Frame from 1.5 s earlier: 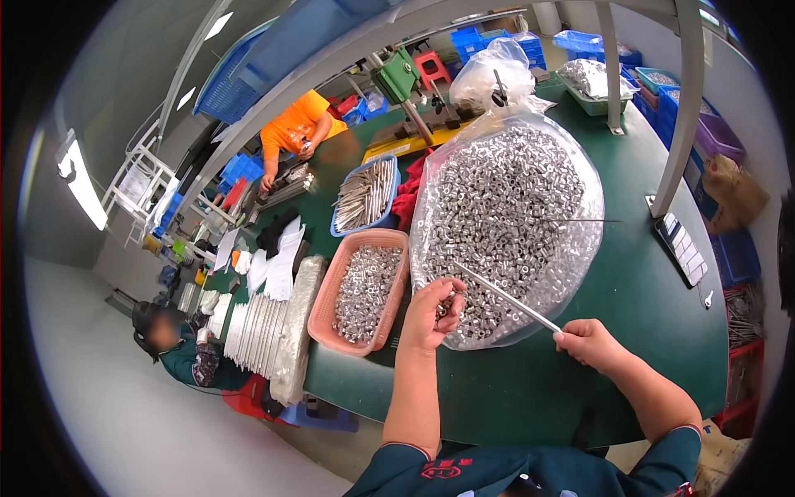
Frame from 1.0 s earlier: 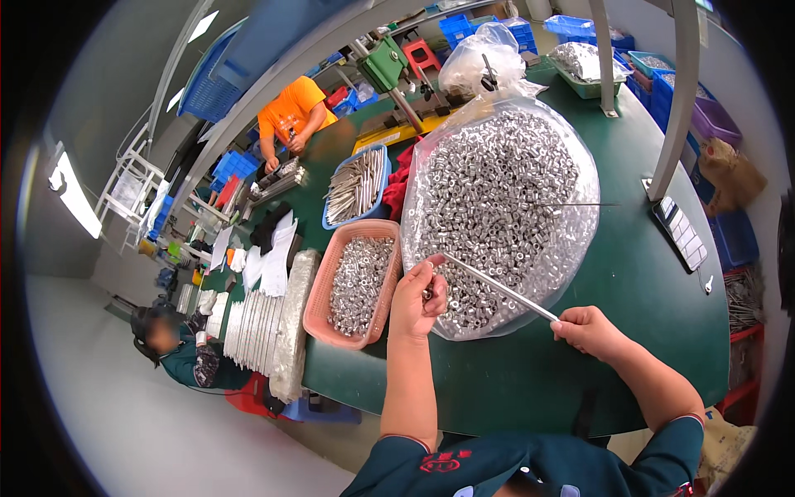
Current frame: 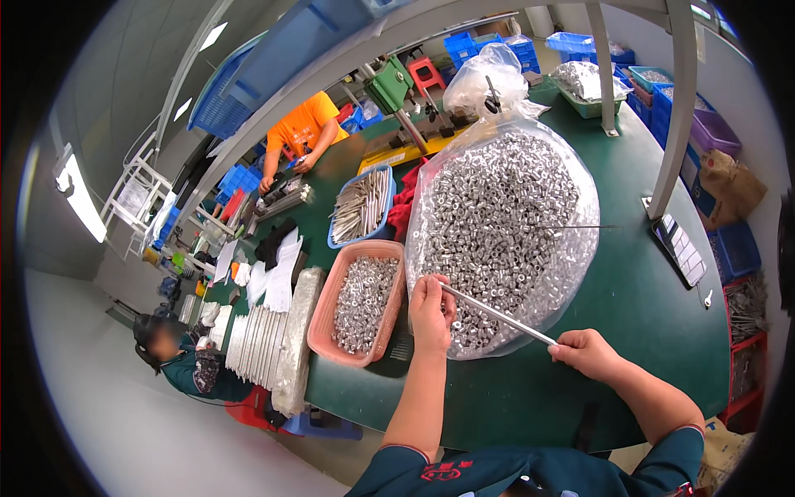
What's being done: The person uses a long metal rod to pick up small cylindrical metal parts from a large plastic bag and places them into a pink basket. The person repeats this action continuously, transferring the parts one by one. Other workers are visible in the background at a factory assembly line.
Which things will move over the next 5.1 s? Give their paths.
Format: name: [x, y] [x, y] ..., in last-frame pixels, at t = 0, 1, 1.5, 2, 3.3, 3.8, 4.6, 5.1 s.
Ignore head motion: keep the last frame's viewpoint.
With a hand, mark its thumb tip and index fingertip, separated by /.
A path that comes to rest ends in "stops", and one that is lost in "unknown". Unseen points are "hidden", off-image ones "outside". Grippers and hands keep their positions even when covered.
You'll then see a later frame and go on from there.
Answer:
long metal rod: [499, 316] [502, 312] [501, 318] [511, 295] [499, 318] [499, 319] [505, 317] [509, 299]
handful of small metal rings: [442, 304] [434, 307] [439, 311] [428, 285] [435, 300] [443, 309] [453, 311] [432, 294]
left hand: [431, 277]/[446, 283] [427, 283]/[445, 271] [436, 284]/[456, 281] [408, 267]/[426, 263] [424, 276]/[438, 275] [425, 278]/[437, 279] [449, 283]/[461, 284] [404, 277]/[427, 272]

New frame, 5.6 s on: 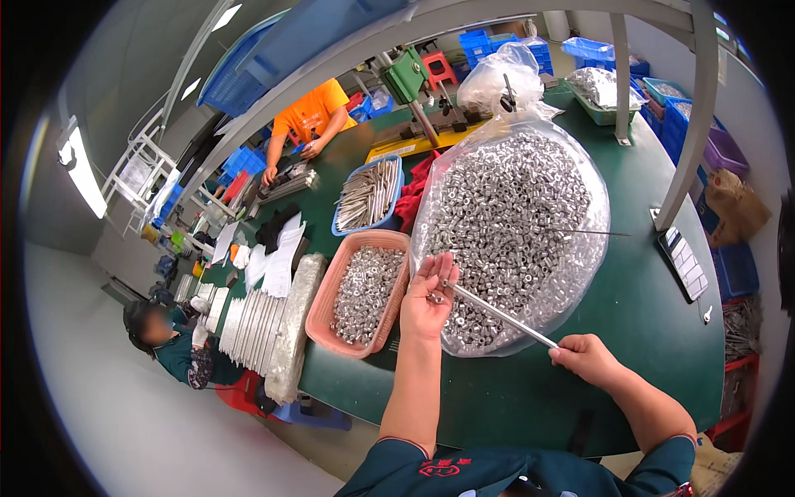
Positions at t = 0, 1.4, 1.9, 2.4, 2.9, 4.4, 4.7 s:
long metal rod: [503, 317] [504, 315] [504, 321] [509, 309] [516, 304] [513, 314] [513, 314]
handful of small metal rings: [437, 292] [445, 293] [451, 293] [454, 269] [463, 265] hidden hidden
left hand: [434, 278]/[429, 261] [432, 270]/[446, 256] [438, 268]/[452, 256] [457, 263]/[431, 231] [463, 260]/[459, 238] [440, 248]/[451, 234] [461, 259]/[456, 236]
right hand: [552, 354]/[557, 363] [551, 354]/[555, 362] [552, 362]/[554, 368] [552, 355]/[552, 364] [553, 351]/[557, 357] [552, 369]/[557, 375] [550, 371]/[555, 377]

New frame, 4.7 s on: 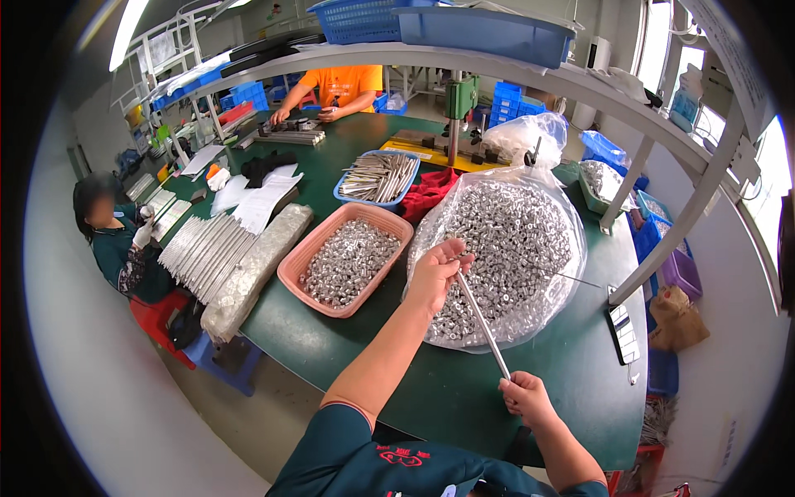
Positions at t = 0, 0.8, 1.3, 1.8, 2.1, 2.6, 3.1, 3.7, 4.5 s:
long metal rod: [483, 324] [478, 330] [475, 333] [477, 331] [476, 332] [480, 328] [417, 263] [390, 287] [529, 304]
left hand: [459, 262]/[461, 242] [448, 267]/[442, 246] [451, 270]/[456, 260] [445, 271]/[452, 260] [444, 271]/[450, 262] [452, 269]/[460, 262] [439, 308]/[460, 318] [384, 275]/[410, 279] [451, 293]/[455, 294]

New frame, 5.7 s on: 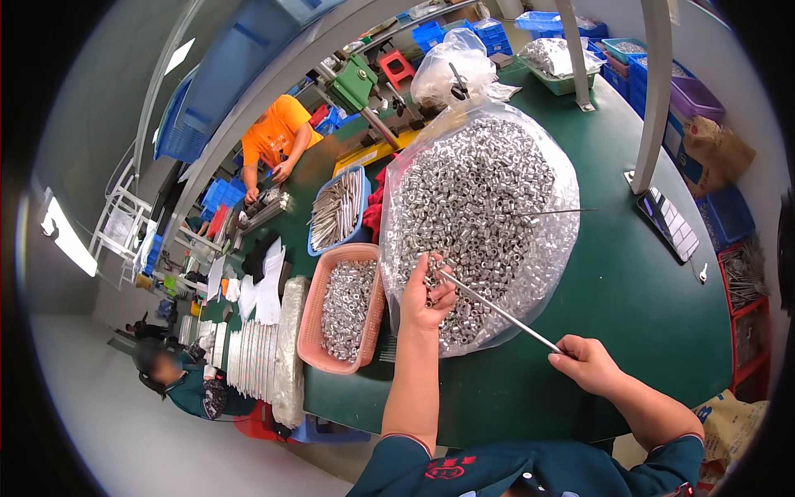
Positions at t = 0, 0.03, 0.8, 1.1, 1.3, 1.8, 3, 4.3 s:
handful of small metal rings: [434, 282] [432, 282] [435, 286] [436, 286] [441, 285] [443, 288] [448, 290] [441, 288]
left hand: [421, 258]/[434, 258] [421, 257]/[434, 258] [427, 258]/[441, 263] [425, 259]/[440, 264] [428, 259]/[442, 264] [433, 261]/[447, 260] stops

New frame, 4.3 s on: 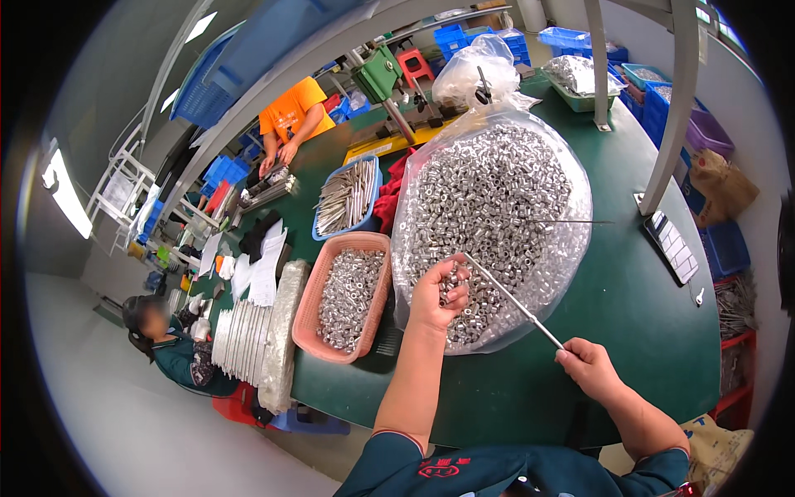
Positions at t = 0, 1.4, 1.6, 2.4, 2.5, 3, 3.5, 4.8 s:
long metal rod: [514, 301] [510, 308] [510, 310] [516, 303] [516, 303] [511, 309] [512, 306] [509, 316]
handful of small metal rings: [448, 285] [449, 286] [449, 287] [443, 283] [439, 284] [433, 276] [434, 278] [438, 287]
left hand: [447, 261]/[460, 258] [447, 257]/[467, 263] [448, 259]/[467, 265] [441, 259]/[459, 262] [441, 261]/[453, 258] [422, 255]/[435, 252] [427, 256]/[438, 253] [445, 266]/[448, 256]

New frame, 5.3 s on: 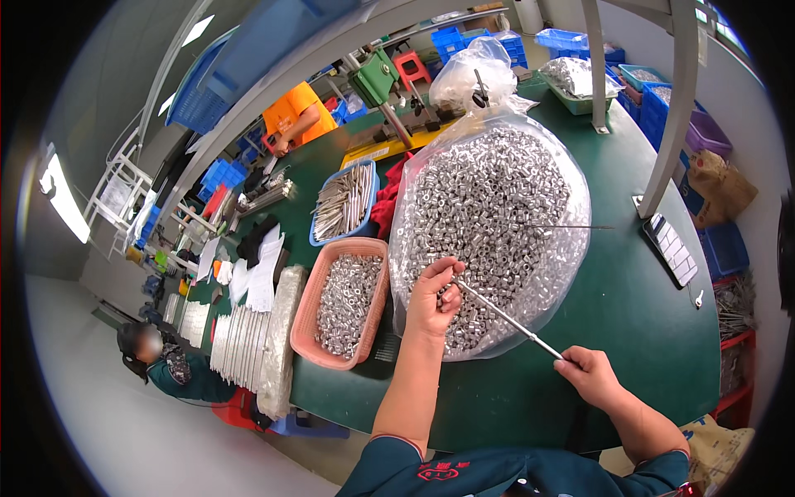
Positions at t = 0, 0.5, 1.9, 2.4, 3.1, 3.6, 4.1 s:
long metal rod: [511, 321] [510, 313] [510, 316] [508, 316] [511, 309] [507, 313] [518, 305]
left hand: [447, 271]/[450, 260] [442, 263]/[456, 266] [442, 265]/[443, 257] [444, 270]/[444, 259] [446, 263]/[459, 262] [447, 264]/[460, 268] [449, 265]/[472, 261]

